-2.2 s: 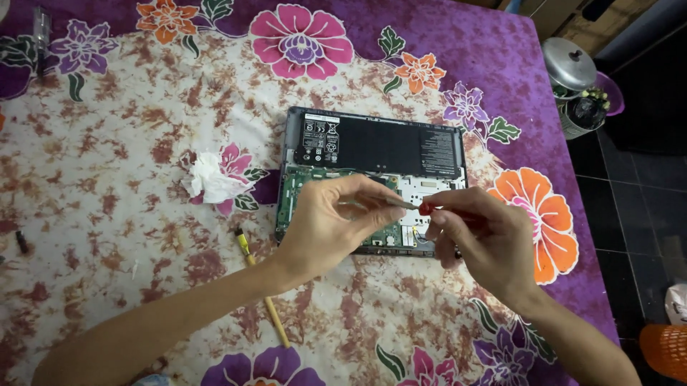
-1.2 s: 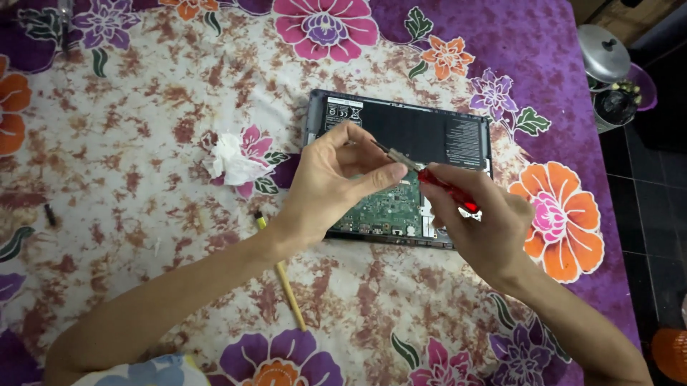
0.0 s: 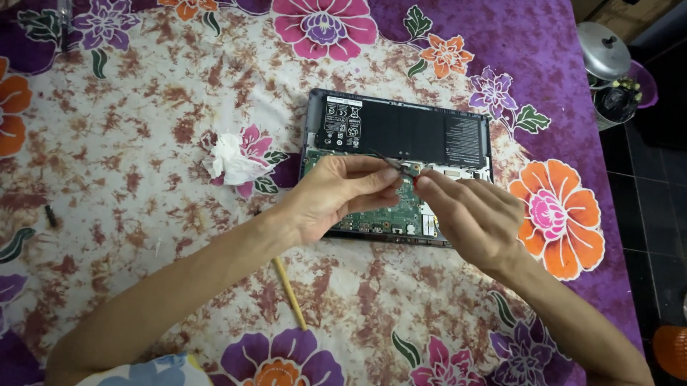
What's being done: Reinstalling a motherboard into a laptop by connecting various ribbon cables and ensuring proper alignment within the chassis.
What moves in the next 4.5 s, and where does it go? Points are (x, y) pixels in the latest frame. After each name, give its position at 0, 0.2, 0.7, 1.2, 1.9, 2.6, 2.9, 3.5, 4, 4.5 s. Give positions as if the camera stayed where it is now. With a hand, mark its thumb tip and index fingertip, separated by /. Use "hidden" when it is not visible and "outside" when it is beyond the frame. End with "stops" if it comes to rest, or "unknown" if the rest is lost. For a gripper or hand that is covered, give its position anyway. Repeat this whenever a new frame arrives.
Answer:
red-handled screwdriver: (419, 177) (423, 170) (406, 160) (424, 160) (455, 184) (369, 207) (355, 203) (348, 203) (339, 198) (337, 202)
left hand: (391, 177)/(398, 171) (385, 170)/(391, 162) (381, 160)/(379, 139) (386, 175)/(381, 143) (379, 173)/(368, 158) (322, 199)/(340, 204) (319, 200)/(339, 210) (322, 202)/(340, 210) (322, 202)/(339, 210) (350, 215)/(345, 206)
right hand: (435, 188)/(418, 186) (440, 180)/(424, 181) (417, 165)/(410, 165) (424, 163)/(417, 155) (455, 192)/(464, 180) (374, 213)/(373, 209) (360, 210)/(360, 205) (351, 209)/(353, 205) (337, 199)/(349, 210) (335, 205)/(342, 203)

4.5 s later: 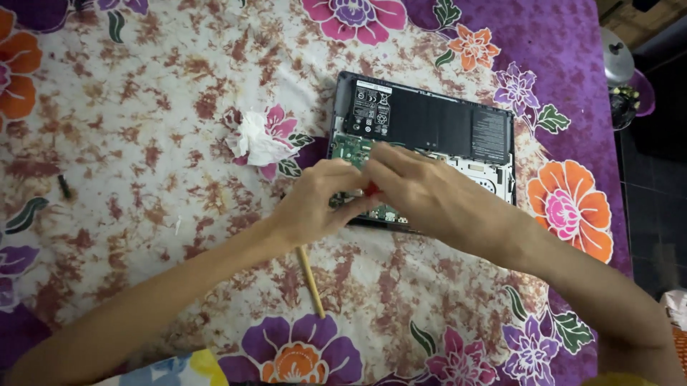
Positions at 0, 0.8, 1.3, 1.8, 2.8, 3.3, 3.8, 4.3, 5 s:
red-handled screwdriver: (371, 190) (372, 196) (383, 192) (379, 186) (381, 179) (392, 182) (383, 184) (395, 170) (414, 178)
left hand: (382, 204)/(376, 195) (387, 208)/(385, 206) (389, 204)/(387, 194) (390, 192)/(382, 188) (382, 189)/(382, 185) (393, 193)/(393, 190) (396, 199)/(393, 187) (395, 193)/(392, 191) (384, 178)/(401, 171)
right hand: (373, 193)/(380, 191) (369, 198)/(386, 194) (385, 204)/(398, 201) (367, 196)/(380, 180) (397, 183)/(381, 177) (404, 186)/(412, 187) (387, 191)/(394, 183) (414, 186)/(389, 177) (407, 186)/(425, 180)

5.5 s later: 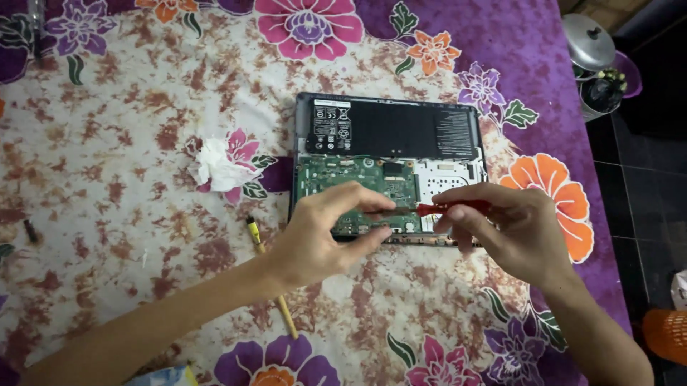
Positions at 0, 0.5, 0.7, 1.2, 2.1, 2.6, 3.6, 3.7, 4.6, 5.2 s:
red-handled screwdriver: (432, 209) (454, 224) (459, 225) (429, 196) hidden hidden (430, 186) (432, 186) (459, 177) (461, 175)
left hand: (388, 234)/(392, 211) (424, 234)/(427, 216) (426, 230)/(428, 219) (402, 192)/(397, 193) (546, 252)/(560, 242) (405, 190)/(424, 173) (376, 191)/(372, 187) (376, 193)/(371, 188) (392, 158)/(394, 160) (395, 159)/(397, 158)
right hand: (450, 212)/(438, 201) (478, 214)/(456, 214) (472, 239)/(458, 218) (431, 206)/(432, 191) unknown

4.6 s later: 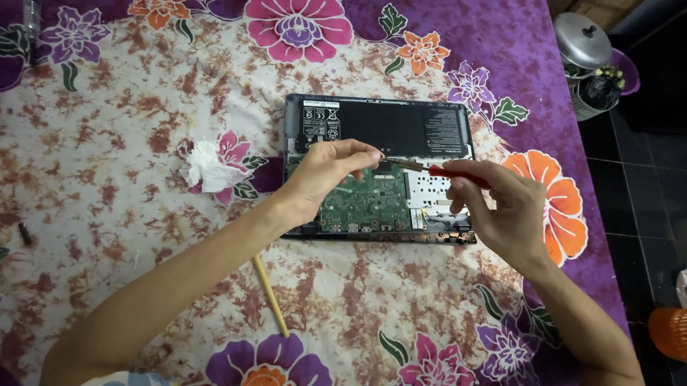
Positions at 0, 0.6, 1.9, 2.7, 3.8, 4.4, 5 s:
red-handled screwdriver: (440, 172) (443, 169) (449, 157) (426, 215) (423, 189) (390, 211) (390, 211)
left hand: (376, 155)/(379, 157) (378, 156)/(382, 155) (386, 147)/(393, 144) (367, 229)/(370, 212) (348, 233)/(357, 225) stops
right hand: (456, 175)/(443, 165) (460, 175)/(448, 163) (468, 159)/(452, 151) (445, 232)/(430, 217) (438, 196)/(428, 189) (407, 219)/(392, 211) (406, 223)/(393, 210)

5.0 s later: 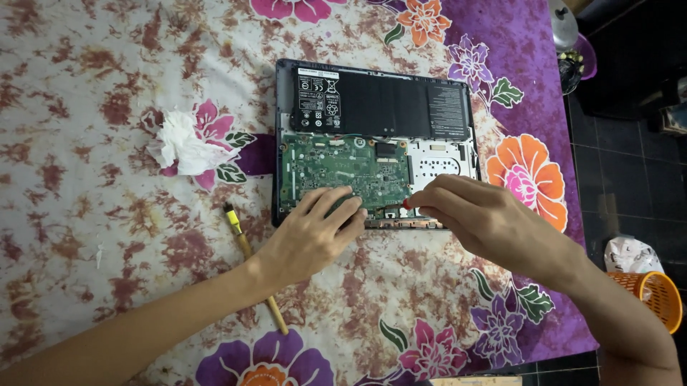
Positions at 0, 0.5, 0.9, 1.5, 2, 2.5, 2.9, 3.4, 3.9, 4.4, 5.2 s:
red-handled screwdriver: (408, 204) (405, 205) (383, 193) (399, 185) (421, 204) (428, 208) (414, 206) (420, 199) (428, 195) (416, 140) (410, 137)
opened laptop with green motherboard and battery: (376, 144) (376, 144) (376, 144) (397, 148) (405, 150) (405, 150) (397, 148) stops
left hand: (347, 225)/(362, 214) (346, 225)/(361, 213) (358, 227)/(362, 216) (416, 212)/(412, 206) (427, 215)/(416, 210) (363, 238)/(372, 204) (343, 225)/(361, 212) (336, 216)/(362, 206) (320, 216)/(366, 207) stops
right hand: (425, 217)/(412, 204) (416, 224)/(406, 211) (381, 187)/(414, 208) (405, 174)/(408, 185) (425, 195)/(437, 204) (429, 215)/(425, 209) (416, 214)/(421, 214) (414, 207)/(417, 200) (430, 192)/(431, 194) (416, 138)/(417, 140) (412, 134)/(412, 134)

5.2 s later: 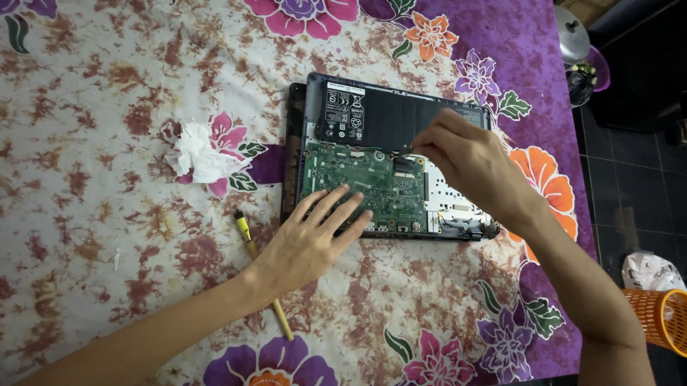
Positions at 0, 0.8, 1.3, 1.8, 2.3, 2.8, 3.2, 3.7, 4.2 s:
red-handled screwdriver: (415, 149) (410, 142) (413, 136) (430, 110) (431, 128) (433, 128) (437, 123) (432, 129) (428, 129)
left hand: (330, 224)/(368, 218) (341, 230)/(371, 217) (432, 148)/(425, 146) (429, 133)/(420, 134) (424, 138)/(424, 133) (427, 141)/(430, 136) (429, 147)/(428, 143) (426, 135)/(428, 140) (426, 138)/(424, 146)
right hand: (417, 145)/(417, 145) (408, 135)/(414, 140) (416, 119)/(419, 114) (419, 128)/(436, 123) (419, 137)/(424, 131) (425, 133)/(433, 129) (438, 129)/(438, 130) (429, 135)/(429, 133) (422, 136)/(428, 134)

